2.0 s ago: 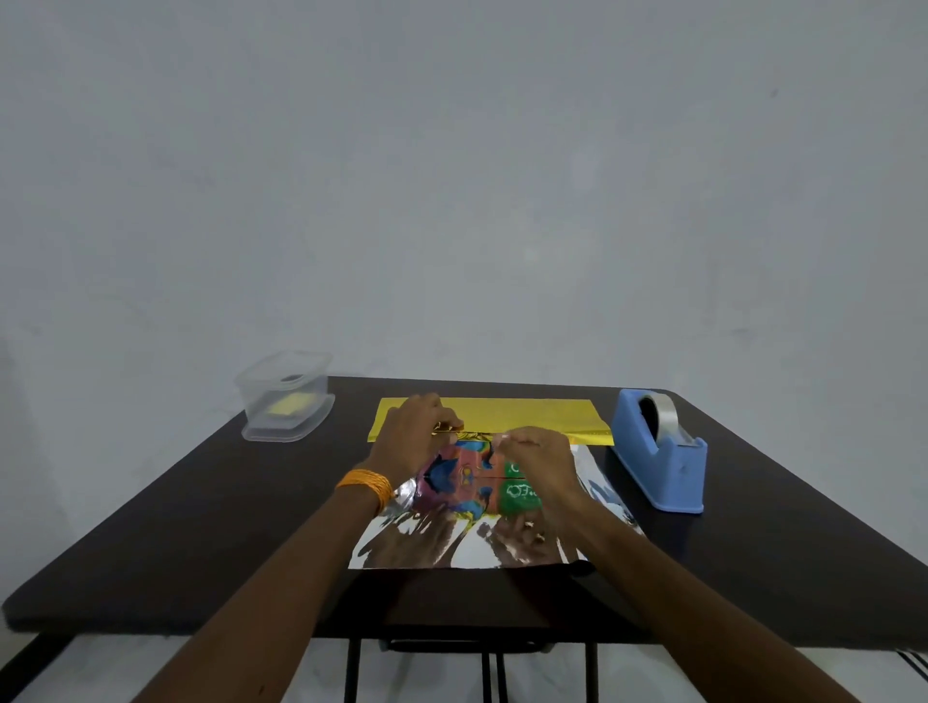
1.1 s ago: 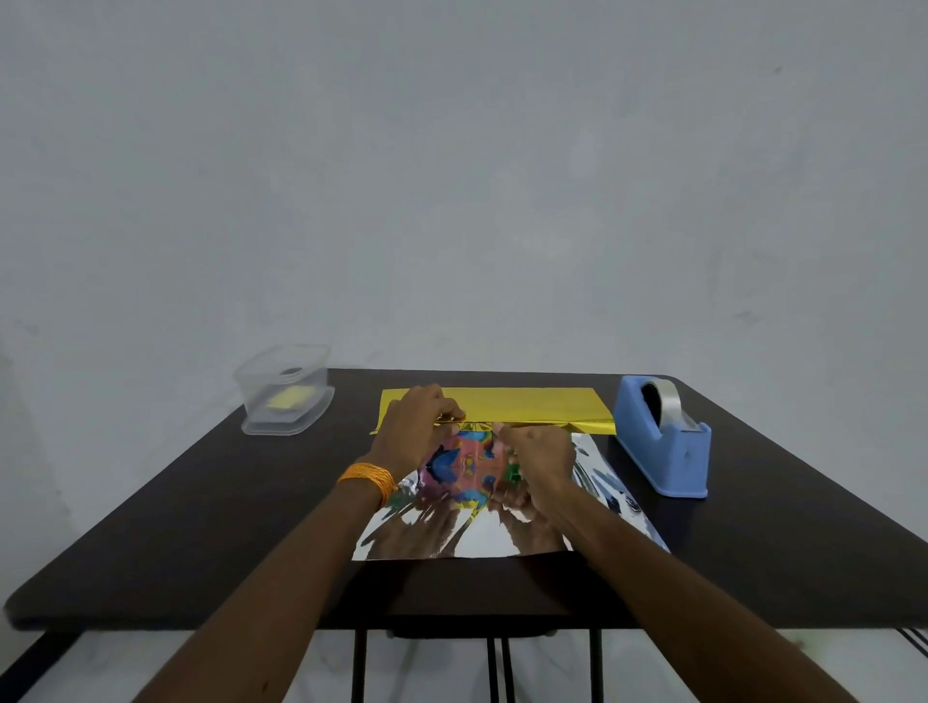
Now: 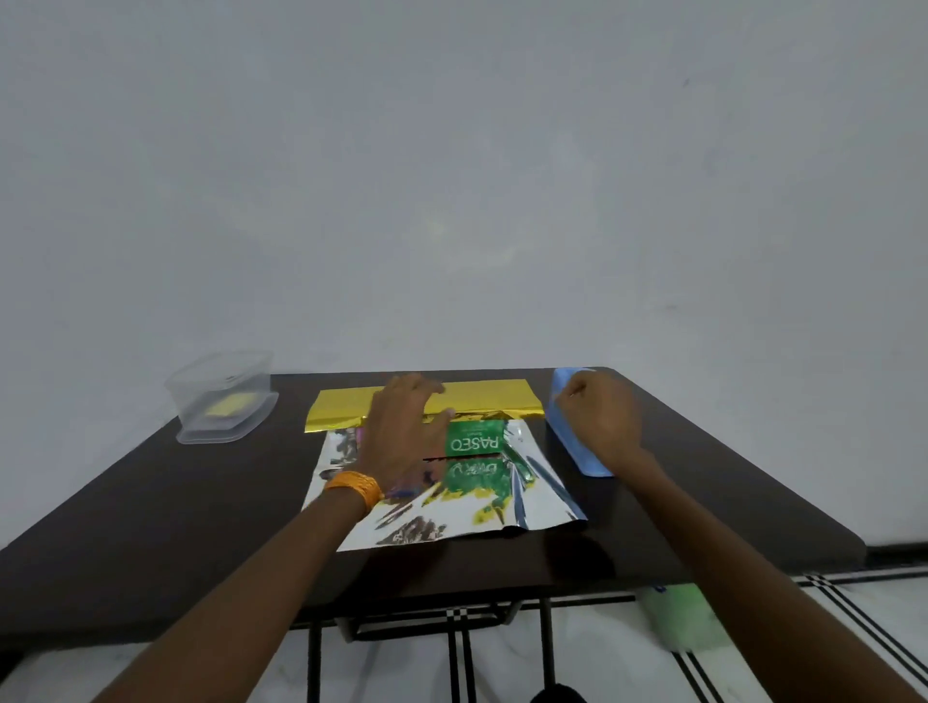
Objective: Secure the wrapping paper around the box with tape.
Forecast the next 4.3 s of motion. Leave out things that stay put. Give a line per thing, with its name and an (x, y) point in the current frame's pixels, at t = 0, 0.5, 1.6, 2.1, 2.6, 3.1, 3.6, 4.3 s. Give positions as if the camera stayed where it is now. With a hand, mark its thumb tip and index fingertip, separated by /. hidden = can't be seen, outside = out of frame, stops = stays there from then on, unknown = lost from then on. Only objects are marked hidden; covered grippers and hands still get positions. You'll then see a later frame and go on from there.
gold foil wrapping paper: (442, 406) (422, 409) (422, 409) (449, 402) (448, 404) (450, 404) (450, 403) (433, 404)
piece of clear tape: hidden hidden (606, 449) (465, 375) (462, 372) (510, 381) hidden hidden
left hand: (450, 411)/(442, 391) (612, 439)/(584, 437) (583, 457)/(577, 406) (449, 416)/(445, 394) (448, 419)/(446, 400) (447, 419)/(445, 401) (447, 420)/(443, 403) (580, 418)/(558, 410)
right hand: (577, 402)/(581, 419) (599, 407)/(610, 415) (610, 454)/(614, 469) (475, 432)/(465, 369) (471, 423)/(463, 365) (495, 426)/(512, 376) (499, 431)/(516, 378) (605, 400)/(610, 415)

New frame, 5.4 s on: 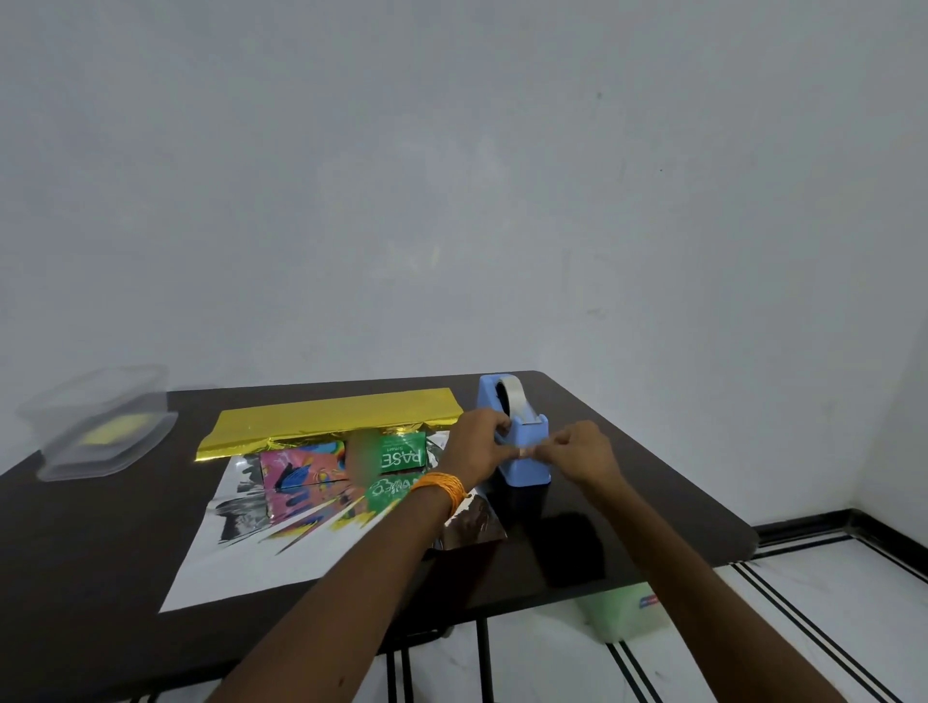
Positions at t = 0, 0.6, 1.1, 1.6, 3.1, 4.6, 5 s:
gold foil wrapping paper: (334, 423) (334, 423) (331, 419) (320, 423) (353, 415) (340, 417) (301, 446)
colorful Paseo tissue box: (345, 459) (345, 459) (294, 467) (347, 459) (305, 470) (326, 459) (290, 503)
piece of clear tape: (528, 446) (392, 428) (293, 408) (262, 403) hidden hidden hidden
left hand: (529, 451)/(506, 439) (295, 418)/(298, 406) (269, 440)/(272, 429) (267, 443)/(271, 430) (271, 461)/(271, 436) (342, 400)/(327, 401) (293, 391)/(264, 433)
right hand: (530, 449)/(545, 465) (391, 434)/(389, 442) (298, 466)/(292, 406) (266, 442)/(264, 389) (279, 451)/(311, 423) (345, 430)/(353, 429) (305, 400)/(342, 421)

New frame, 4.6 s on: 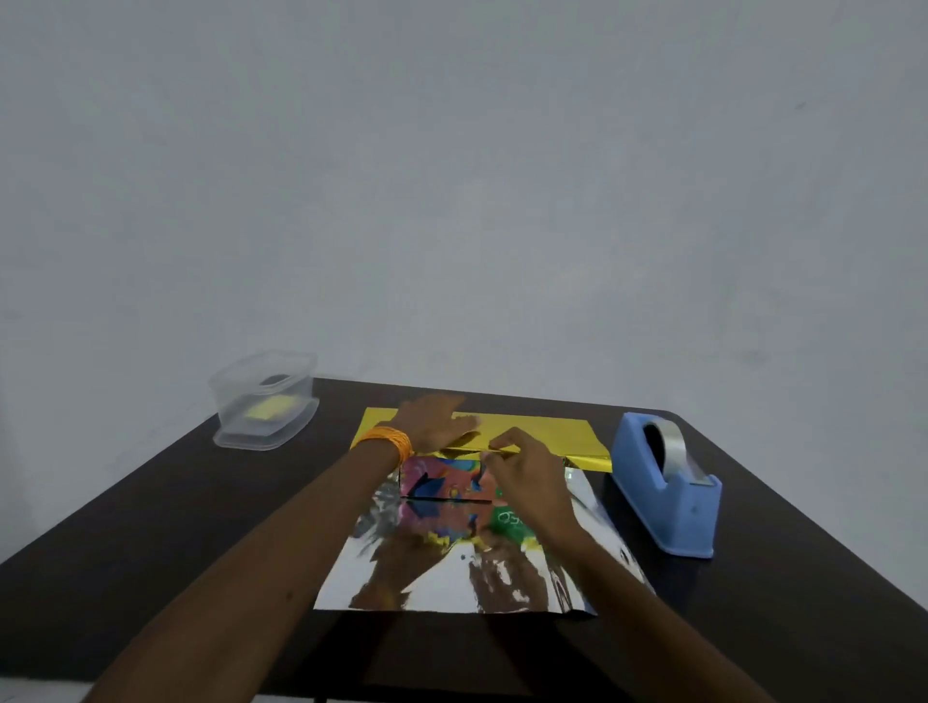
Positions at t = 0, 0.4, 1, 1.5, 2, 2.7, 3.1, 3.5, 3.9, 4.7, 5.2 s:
gold foil wrapping paper: (484, 438) (446, 462) (451, 485) (469, 498) (467, 506) (465, 467) (464, 489) (475, 490) (473, 492) stops
colorful Paseo tissue box: (464, 478) (429, 520) hidden hidden hidden hidden hidden hidden hidden hidden hidden
left hand: (478, 417)/(458, 413) (436, 401)/(403, 438) (398, 378)/(406, 401) (369, 417)/(369, 415) (376, 448)/(359, 434) (348, 398)/(351, 393) (310, 434)/(333, 439) (440, 446)/(437, 412) (464, 495)/(453, 467) (470, 490)/(441, 475) (625, 446)/(617, 449)
right hand: (485, 452)/(492, 451) (449, 413)/(479, 439) (483, 515)/(459, 437) (506, 421)/(503, 415) (528, 450)/(519, 443) (549, 412)/(556, 410) (581, 472)/(561, 468) (589, 425)/(568, 421) (492, 495)/(497, 478) (494, 495)/(504, 475) (695, 449)/(704, 476)

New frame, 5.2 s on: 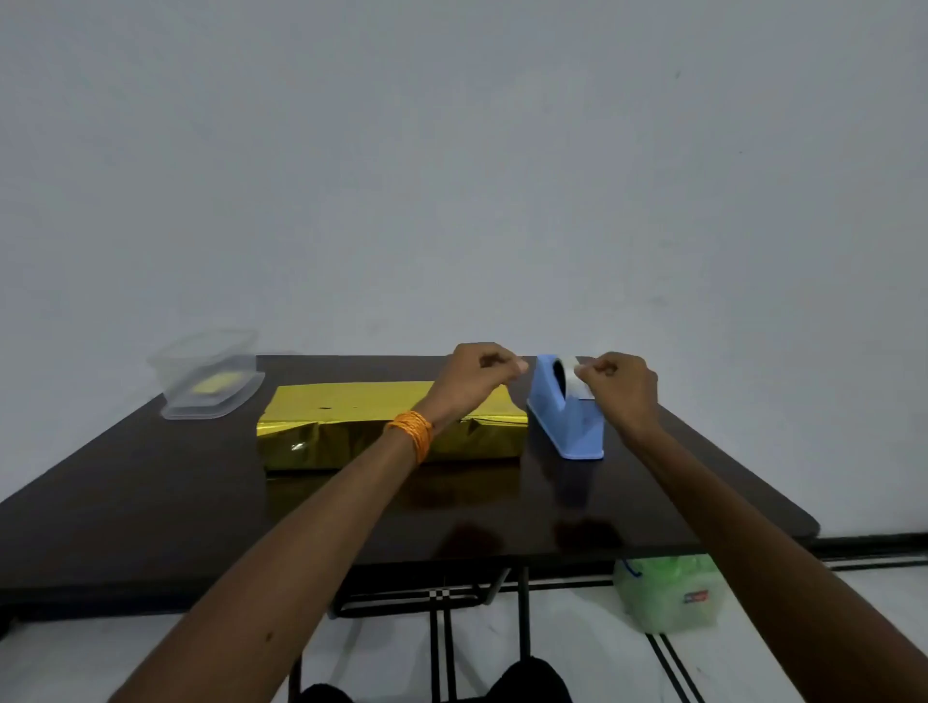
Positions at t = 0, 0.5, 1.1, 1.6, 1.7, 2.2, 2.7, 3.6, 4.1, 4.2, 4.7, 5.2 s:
piece of clear tape: hidden hidden hidden (593, 403) (593, 403) (606, 401) (442, 348) (394, 367) (409, 360) (409, 360) (384, 348) (384, 363)
left hand: (522, 369)/(518, 374) (588, 421)/(563, 417) (588, 420)/(566, 415) (588, 423)/(564, 417) (589, 422)/(565, 417) (570, 413)/(562, 403) (382, 366)/(384, 366) (377, 403)/(377, 396) (377, 385)/(376, 399) (379, 391)/(376, 399) (380, 402)/(378, 401) (380, 402)/(377, 402)
right hand: (584, 370)/(593, 391) (581, 385)/(593, 399) (592, 386)/(603, 397) (590, 406)/(598, 428) (590, 406)/(596, 428) (606, 401)/(606, 415) (448, 365)/(441, 352) (404, 413)/(397, 365) (417, 365)/(414, 366) (418, 364)/(414, 365) (394, 394)/(384, 351) (394, 406)/(385, 364)

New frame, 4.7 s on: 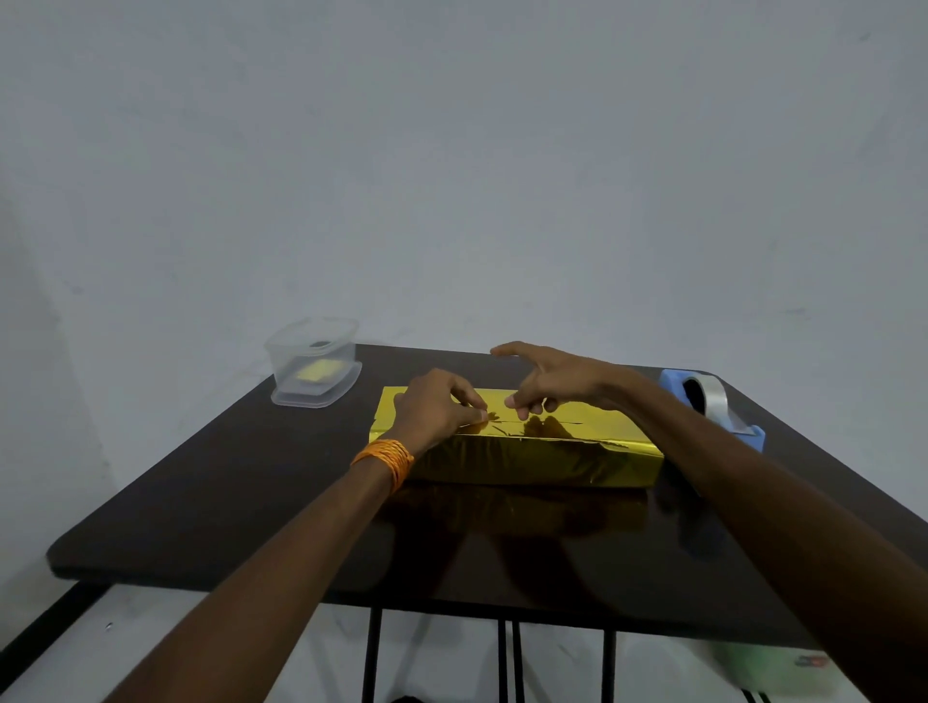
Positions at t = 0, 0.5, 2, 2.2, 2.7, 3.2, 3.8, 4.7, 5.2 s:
piece of clear tape: hidden hidden hidden hidden hidden hidden (744, 445) (619, 355) (554, 359)
left hand: (488, 412)/(485, 410) (488, 412)/(484, 411) (498, 411)/(489, 399) (582, 399)/(581, 400) (738, 457)/(708, 448) (740, 458)/(710, 444) (737, 461)/(707, 446) (527, 392)/(529, 389) (538, 409)/(534, 406)
right hand: (506, 406)/(494, 356) (503, 418)/(490, 369) (626, 397)/(628, 396) (743, 401)/(742, 422) (734, 419)/(755, 432) (737, 410)/(754, 424) (746, 449)/(755, 472) (618, 412)/(611, 364) (563, 398)/(552, 360)

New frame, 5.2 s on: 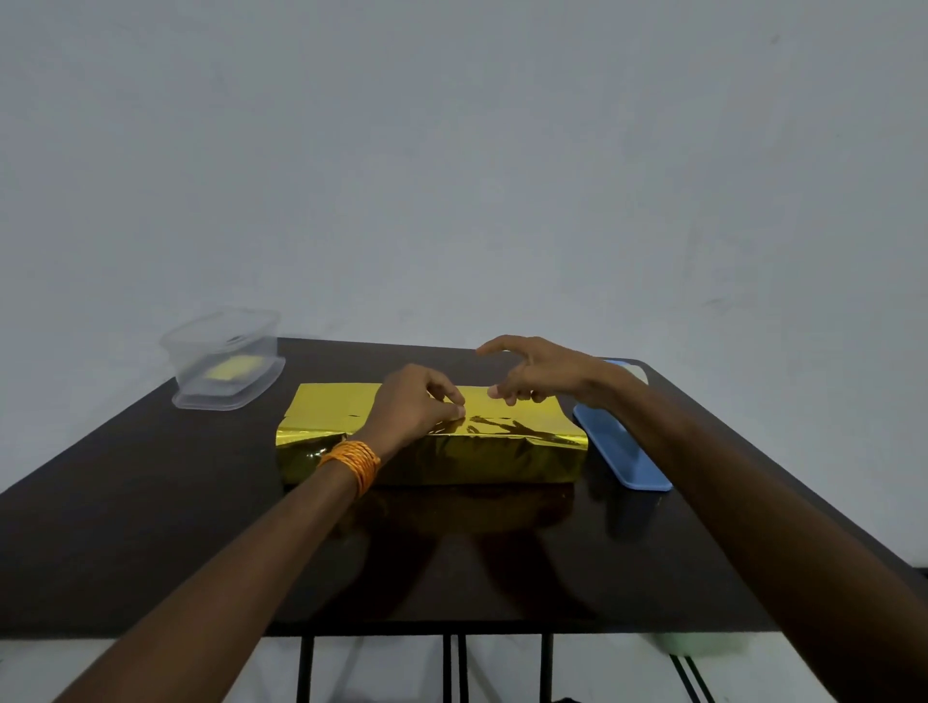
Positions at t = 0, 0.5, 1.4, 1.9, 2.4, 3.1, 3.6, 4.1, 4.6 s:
piece of clear tape: hidden hidden hidden hidden hidden (662, 414) (664, 460) (550, 368) (399, 369)
left hand: (465, 404)/(461, 401) (464, 408)/(460, 403) (479, 412)/(456, 410) (514, 401)/(506, 388) (659, 452)/(628, 442) (654, 450)/(631, 438) (652, 450)/(626, 436) (469, 357)/(485, 354) (374, 408)/(360, 397)
right hand: (489, 393)/(479, 353) (478, 414)/(476, 365) (511, 404)/(533, 383) (629, 388)/(622, 393) (649, 403)/(663, 421) (664, 414)/(671, 441) (665, 461)/(684, 489) (537, 425)/(544, 373) (407, 414)/(400, 370)

